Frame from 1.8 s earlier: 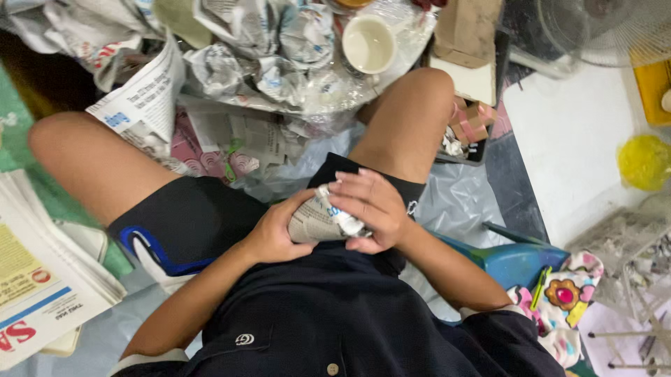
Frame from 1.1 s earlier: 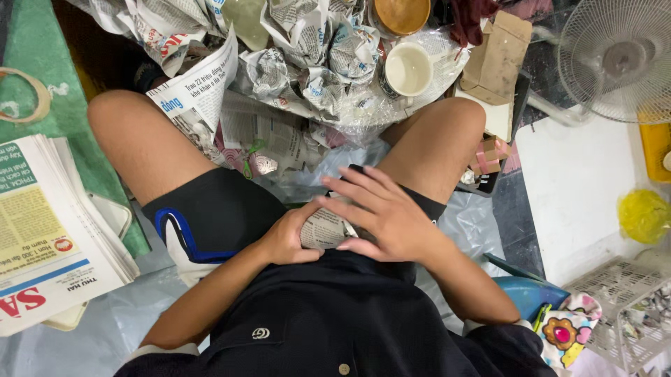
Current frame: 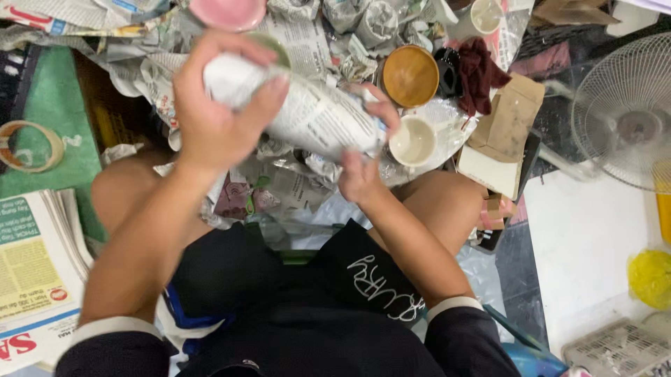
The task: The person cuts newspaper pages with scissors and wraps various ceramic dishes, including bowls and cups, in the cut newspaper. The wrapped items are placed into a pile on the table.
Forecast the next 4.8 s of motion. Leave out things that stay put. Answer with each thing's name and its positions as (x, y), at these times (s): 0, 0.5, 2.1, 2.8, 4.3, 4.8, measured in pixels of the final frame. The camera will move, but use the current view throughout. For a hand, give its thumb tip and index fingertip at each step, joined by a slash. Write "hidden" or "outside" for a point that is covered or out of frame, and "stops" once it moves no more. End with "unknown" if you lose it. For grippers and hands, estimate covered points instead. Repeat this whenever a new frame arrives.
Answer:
tall newspaper-wrapped cup: (299, 105) (321, 31) hidden hidden outside outside
large newspaper sheet: hidden hidden outside outside (67, 209) (80, 249)
left hand: (281, 83)/(263, 63) (345, 13)/outside unknown
right hand: (351, 148)/(374, 98) (384, 123)/(396, 77) (181, 375)/(145, 374) outside (236, 254)/(222, 207) (226, 229)/(210, 208)

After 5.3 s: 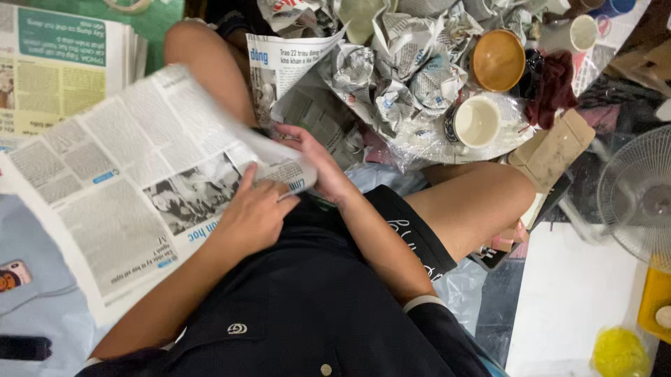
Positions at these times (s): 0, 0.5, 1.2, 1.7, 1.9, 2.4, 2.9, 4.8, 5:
large newspaper sheet: (147, 183) (165, 159) (143, 188) (174, 147) (169, 139) (214, 126) stops
small newspaper piece with blue headline: (288, 73) (288, 73) (288, 102) (364, 131) (378, 115) (378, 161) (389, 152) (366, 141) (369, 142)
left hand: (280, 217)/(298, 198) (252, 189)/(256, 173) (221, 179)/(216, 168) (256, 127)/(244, 119) (284, 98)/(292, 92) (320, 143)/(322, 115) (337, 127)/(333, 129) (352, 139)/(352, 135) (344, 141)/(342, 134)
right hand: (305, 143)/(279, 131) (292, 145)/(286, 139) (317, 161)/(313, 152) (459, 199)/(450, 204) (455, 174)/(464, 173) (435, 163)/(439, 150) (511, 142)/(514, 128) unknown

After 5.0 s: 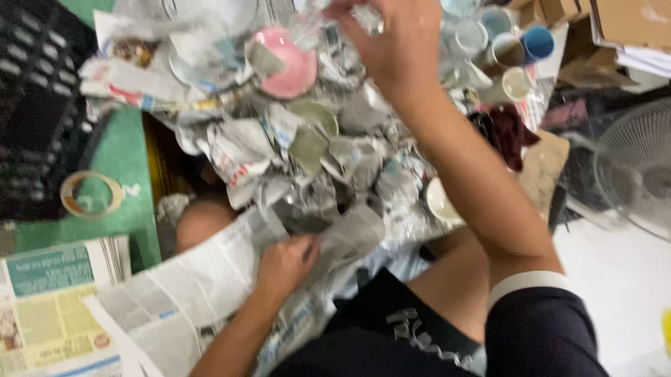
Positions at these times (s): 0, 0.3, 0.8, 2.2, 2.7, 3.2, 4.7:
small newspaper piece with blue headline: (341, 246) (330, 241) (383, 285) (444, 288) (423, 264) (432, 273) (448, 336)
small clear stemmed glass: (309, 25) (295, 307) (421, 302) (397, 354) (466, 317) (464, 318) (442, 348)
left hand: (319, 247)/(315, 239) (313, 250)/(319, 236) (378, 263)/(376, 251) (439, 274)/(442, 264) (414, 255)/(410, 249) (412, 243)/(410, 234) (440, 313)/(446, 289)
right hand: (335, 17)/(341, 8) (299, 298)/(309, 292) (446, 285)/(455, 287) (413, 348)/(422, 349) (474, 320)/(486, 329) (481, 323)/(491, 335) (453, 339)/(467, 345)

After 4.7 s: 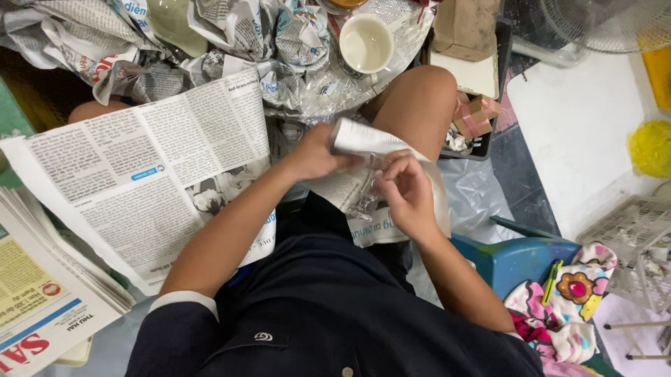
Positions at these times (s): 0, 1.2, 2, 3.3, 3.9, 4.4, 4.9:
small newspaper piece with blue headline: (377, 183) (387, 202) (387, 211) (381, 224) (380, 215) (386, 224) (393, 210)
small clear stemmed glass: (367, 191) (376, 179) (358, 179) (357, 178) (382, 157) (400, 163) (409, 156)
left hand: (363, 162)/(365, 140) (358, 167)/(354, 166) (361, 199)/(370, 179) (354, 202)/(351, 191) (385, 174)/(382, 151) (389, 171)/(393, 152) (392, 169)/(397, 147)
right hand: (377, 180)/(388, 178) (397, 172)/(393, 166) (364, 189)/(371, 133) (402, 164)/(399, 158) (406, 185)/(424, 142) (421, 179)/(425, 154) (428, 170)/(436, 158)

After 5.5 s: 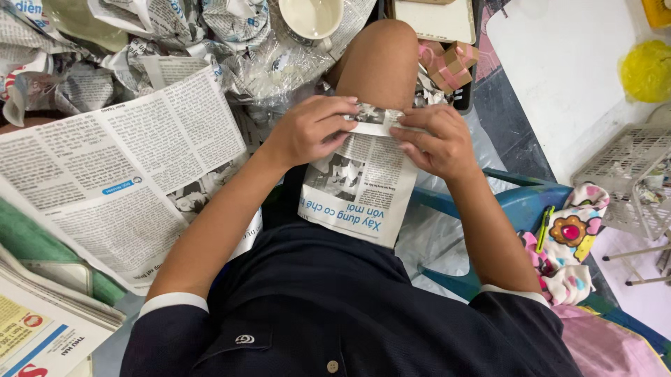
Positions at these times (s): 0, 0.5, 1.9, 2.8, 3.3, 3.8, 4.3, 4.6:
small newspaper piece with blue headline: (359, 173) (360, 173) (376, 164) (367, 170) (379, 186) (379, 198) (300, 175) (187, 156)
left hand: (347, 134)/(352, 126) (354, 135)/(365, 112) (360, 133)/(368, 122) (359, 154)/(364, 133) (358, 191)/(353, 188) (367, 236)/(345, 228) (297, 202)/(299, 174) (222, 185)/(208, 151)
right hand: (395, 143)/(395, 132) (395, 143)/(393, 119) (397, 148)/(396, 135) (381, 171)/(390, 155) (386, 192)/(393, 162) (382, 209)/(383, 206) (329, 194)/(318, 176) (191, 160)/(184, 141)

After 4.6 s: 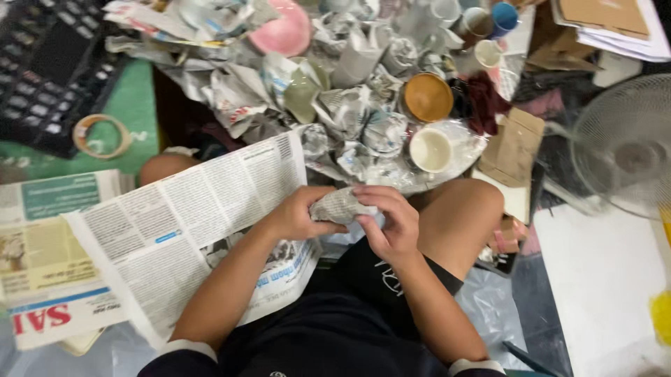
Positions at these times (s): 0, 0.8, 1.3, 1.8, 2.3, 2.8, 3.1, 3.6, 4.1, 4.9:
small newspaper piece with blue headline: (342, 205) (313, 202) (311, 195) (327, 205) (318, 201) (288, 215) (305, 162) (333, 22) hidden hidden
left hand: (343, 235)/(344, 207) (317, 222)/(318, 199) (311, 216)/(315, 191) (322, 220)/(324, 202) (326, 218)/(325, 182) (266, 179)/(283, 202) (265, 169)/(297, 148) (297, 161)/(313, 154) (269, 159)/(278, 147) (237, 161)/(243, 157)
right hand: (358, 211)/(361, 198) (325, 214)/(335, 190) (315, 239)/(313, 193) (345, 248)/(341, 212) (334, 204)/(334, 203) (299, 241)/(294, 228) (333, 174)/(324, 171) (335, 18)/(335, 2) (306, 48)/(313, 36) (291, 225)/(291, 224)

